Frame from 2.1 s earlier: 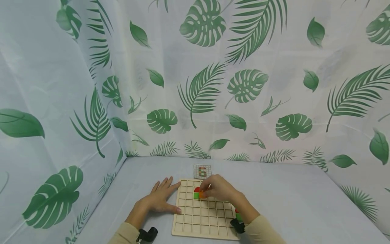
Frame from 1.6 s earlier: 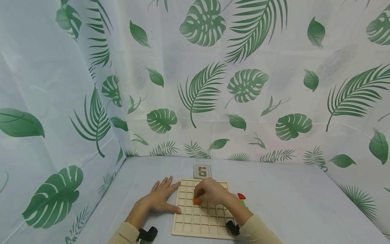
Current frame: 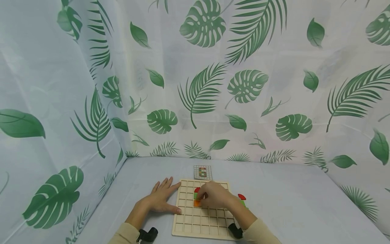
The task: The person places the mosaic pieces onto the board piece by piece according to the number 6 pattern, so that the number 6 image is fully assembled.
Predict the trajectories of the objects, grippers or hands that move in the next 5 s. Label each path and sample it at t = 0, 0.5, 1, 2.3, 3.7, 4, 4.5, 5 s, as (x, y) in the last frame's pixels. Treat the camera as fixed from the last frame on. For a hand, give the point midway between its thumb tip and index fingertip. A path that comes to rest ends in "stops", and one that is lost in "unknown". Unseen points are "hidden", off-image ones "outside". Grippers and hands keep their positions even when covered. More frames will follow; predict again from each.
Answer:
green square tile: hidden (240, 217) (240, 217) (239, 216) (206, 199) (205, 203) stops
right hand: (205, 201) (216, 188) (230, 190) (245, 218) (212, 198) (211, 201) (210, 202) (221, 195)

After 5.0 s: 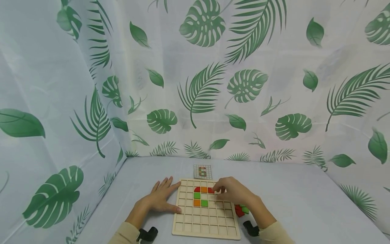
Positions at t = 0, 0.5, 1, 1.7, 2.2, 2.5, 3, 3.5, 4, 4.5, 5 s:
red quarter-circle tile: (242, 196) (242, 196) (241, 196) (241, 194) (228, 189) (218, 192) (212, 199) (212, 202) stops
right hand: (221, 194) (238, 190) (245, 194) (246, 195) (232, 189) (223, 190) (217, 197) (217, 199) (217, 202) (221, 194) (234, 194)

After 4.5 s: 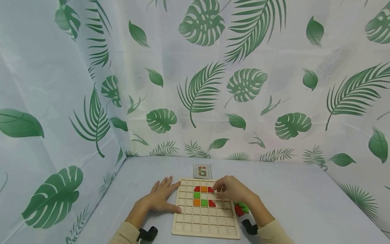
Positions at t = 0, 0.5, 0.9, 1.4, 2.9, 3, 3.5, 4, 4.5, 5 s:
green square tile: (242, 204) (242, 204) (242, 204) (241, 203) (212, 197) (210, 197) (201, 201) (196, 209) stops
right hand: (220, 194) (234, 193) (242, 197) (246, 204) (217, 197) (215, 198) (207, 202) (202, 209) (201, 212) (202, 214)

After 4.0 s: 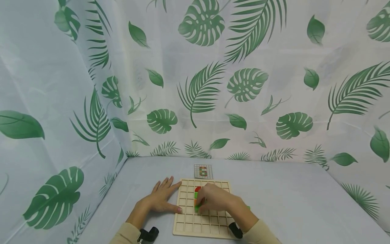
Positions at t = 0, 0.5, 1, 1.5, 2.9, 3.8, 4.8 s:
green square tile: hidden hidden hidden hidden (237, 200) (230, 194) (214, 210)
right hand: (203, 210) (202, 213) (203, 214) (210, 198) (242, 199) (235, 194) (219, 208)

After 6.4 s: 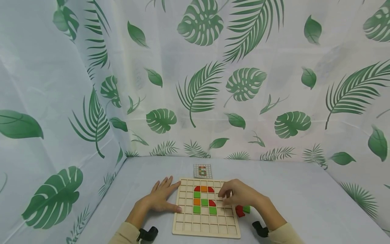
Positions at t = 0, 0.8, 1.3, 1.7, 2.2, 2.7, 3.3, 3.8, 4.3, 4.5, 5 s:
red quarter-circle tile: (239, 209) (239, 209) (239, 208) (238, 207) (237, 204) (236, 202) (220, 191) (207, 195) (200, 202) (199, 210) (198, 218)
right hand: (226, 200) (245, 208) (246, 208) (246, 207) (241, 201) (242, 203) (224, 191) (211, 192) (203, 200) (202, 207) (202, 215)

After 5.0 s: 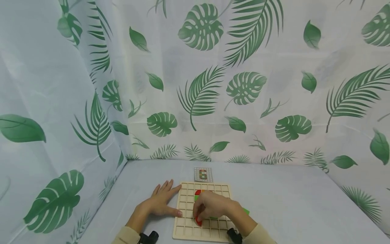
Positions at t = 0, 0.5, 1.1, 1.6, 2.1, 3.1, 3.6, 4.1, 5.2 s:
green square tile: (246, 211) (246, 211) (246, 211) (246, 211) (246, 211) (246, 211) (246, 211) (245, 213) (210, 210)
right hand: (203, 219) (201, 221) (201, 223) (202, 219) (214, 199) (243, 197) (246, 207) (251, 213) (215, 207)

